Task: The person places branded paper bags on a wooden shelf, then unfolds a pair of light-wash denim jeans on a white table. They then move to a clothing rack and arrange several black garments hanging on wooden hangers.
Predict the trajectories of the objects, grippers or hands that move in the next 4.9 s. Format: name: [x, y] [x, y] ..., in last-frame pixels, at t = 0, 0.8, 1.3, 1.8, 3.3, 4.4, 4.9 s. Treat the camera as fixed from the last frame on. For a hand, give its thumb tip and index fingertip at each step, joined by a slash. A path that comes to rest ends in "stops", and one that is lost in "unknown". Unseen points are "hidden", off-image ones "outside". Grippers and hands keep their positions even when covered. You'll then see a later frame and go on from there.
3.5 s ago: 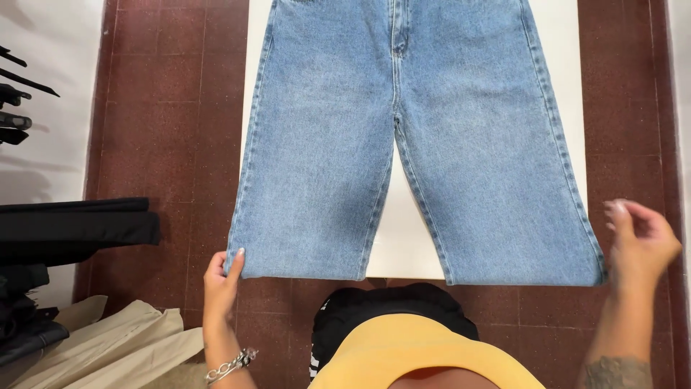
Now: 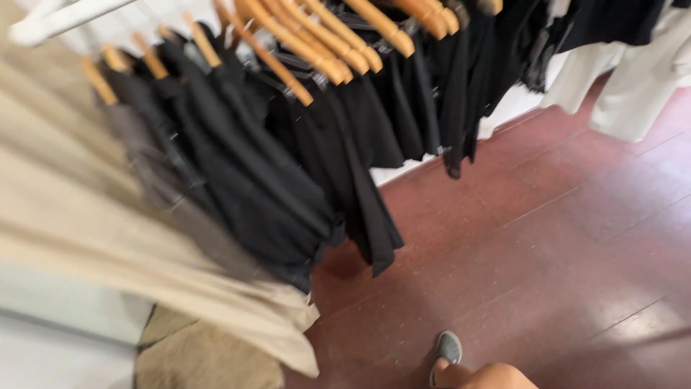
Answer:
reddish wooden clip hanger with black garment: hidden [296, 73] [296, 73] [296, 73] [296, 73] [296, 73] [270, 73]

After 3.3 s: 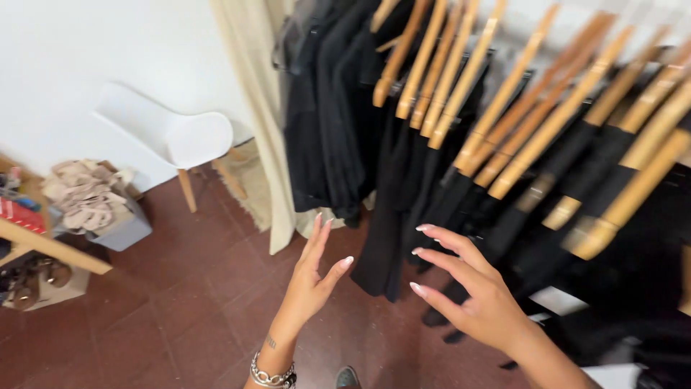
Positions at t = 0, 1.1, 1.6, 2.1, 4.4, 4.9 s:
reddish wooden clip hanger with black garment: [395, 65] [395, 65] [385, 58] [377, 52] stops
light wooden clip hanger with black garment: [418, 70] [418, 70] [418, 70] [418, 70] [393, 53] [392, 47]
left hand: [347, 261]/[329, 220] [416, 50]/[423, 41] [419, 41]/[423, 34] [416, 43]/[420, 36] [355, 84]/[360, 53] [351, 88]/[358, 53]
right hand: [419, 289]/[416, 255] [379, 87]/[393, 49] unknown

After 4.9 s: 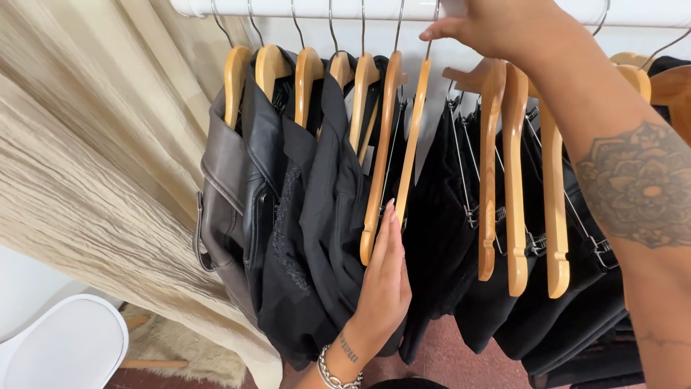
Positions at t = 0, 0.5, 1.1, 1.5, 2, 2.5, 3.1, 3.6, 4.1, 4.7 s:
light wooden clip hanger with black garment: [408, 168] [418, 184] stops
reddish wooden clip hanger with black garment: [487, 189] [485, 185] [442, 158] [451, 182] stops
light wooden clip hanger with black garment: [515, 200] [515, 200] [515, 200] [505, 187] [492, 171] [485, 174] [495, 193] stops
light wooden clip hanger with black garment: [554, 200] [554, 200] [554, 200] [554, 200] [554, 200] [554, 200] [533, 160] [560, 196] stops
light wooden clip hanger with black garment: [648, 202] [648, 202] [648, 202] [648, 202] [648, 202] [648, 202] [648, 202] [679, 191] [593, 179] [579, 180]
left hand: [401, 258]/[397, 214] [496, 286]/[481, 234] [438, 244]/[436, 200] [513, 281]/[495, 238] [482, 257]/[499, 211] [492, 263]/[488, 222] [514, 258]/[523, 213] [617, 297]/[608, 252] [566, 262]/[593, 211] [566, 269]/[577, 228]

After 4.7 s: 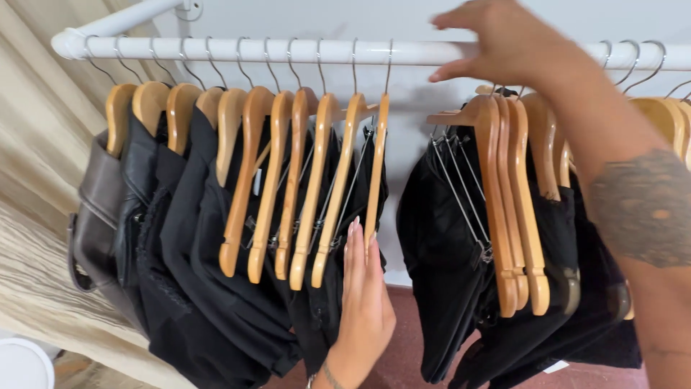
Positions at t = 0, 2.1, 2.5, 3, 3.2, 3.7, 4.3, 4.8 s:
light wooden clip hanger with black garment: [375, 194] [370, 212] stops
reddish wooden clip hanger with black garment: [511, 214] [483, 210] [438, 197] [430, 198] [428, 206] [429, 217] stops
light wooden clip hanger with black garment: [527, 216] [527, 216] [527, 216] [527, 216] [518, 223] [473, 203] [457, 218] [457, 218]
black sheer-sleeved top on wooden hanger: [556, 227] [556, 227] [556, 227] [556, 227] [556, 227] [556, 227] [556, 227] [511, 224]
left hand: [381, 275]/[377, 237] [503, 303]/[480, 251] [444, 281]/[445, 235] [434, 277]/[436, 233] [433, 274]/[429, 233] [494, 289]/[485, 249] [497, 305]/[486, 260] [510, 278]/[497, 234]
right hand: [436, 83]/[439, 23] [485, 85]/[533, 74] [442, 85]/[449, 38] [460, 84]/[470, 30] [521, 88]/[534, 43] [472, 80]/[479, 39] [527, 97]/[534, 43] [505, 78]/[531, 47]

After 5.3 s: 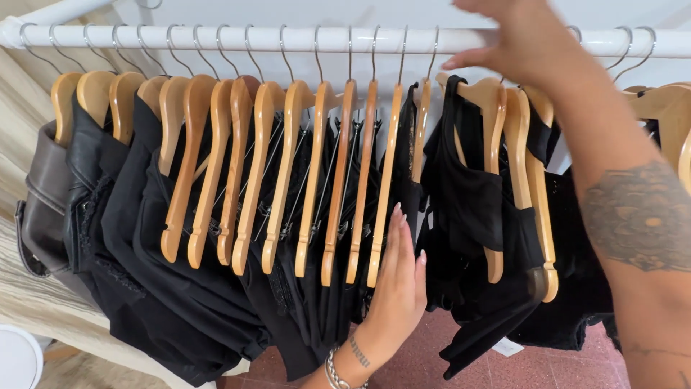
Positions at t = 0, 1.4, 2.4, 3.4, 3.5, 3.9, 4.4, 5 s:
black sheer-sleeved top on wooden hanger: [413, 205] [404, 216] stops
black sleeveless top on wooden hanger: [484, 205] [436, 198] [428, 207] stops
black long-sleeved top on wooden hanger: [525, 229] [528, 230] [451, 212] [442, 228] stops
black one-shoulder top on wooden hanger: [542, 211] [542, 211] [542, 211] [481, 189] [477, 187] [476, 197] [472, 207] [472, 207]
black studded top on wooden hanger: hidden [626, 223] [626, 223] [626, 223] [626, 223] [626, 223] [575, 219] [519, 212]
left hand: [423, 259]/[405, 220] [434, 259]/[427, 213] [456, 263]/[451, 222] [489, 278]/[488, 222] [485, 279]/[487, 222] [494, 279]/[498, 235] [617, 304]/[560, 223] [509, 259]/[511, 210]
right hand: [446, 69]/[458, 3] [517, 70]/[524, 30] [472, 83]/[475, 27] [505, 78]/[520, 34] [502, 76]/[516, 29] [544, 86]/[560, 15] [573, 72]/[593, 34] [537, 81]/[553, 27]

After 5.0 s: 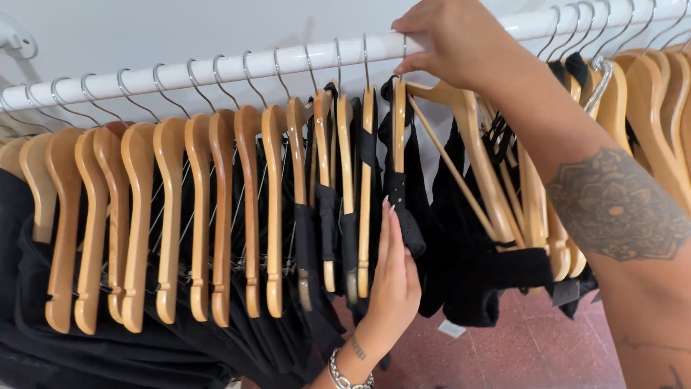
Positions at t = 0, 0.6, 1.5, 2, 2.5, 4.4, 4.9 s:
black studded top on wooden hanger: [399, 211] [417, 213] [428, 219] stops
black thin-strap top on wooden hanger: [480, 194] [480, 194] [481, 195] [459, 193] [469, 225] [438, 211] [453, 216]
black wide-strap top on wooden hanger: [524, 249] [524, 249] [524, 249] [524, 249] [524, 249] [524, 249] [544, 239]
left hand: [405, 256]/[391, 210] [416, 256]/[401, 213] [533, 288]/[477, 225] [494, 253]/[491, 228] [523, 294]/[496, 270] [454, 266]/[435, 232] [579, 299]/[544, 241]
right hand: [400, 76]/[400, 23] [406, 81]/[398, 21] [445, 62]/[477, 32] unknown

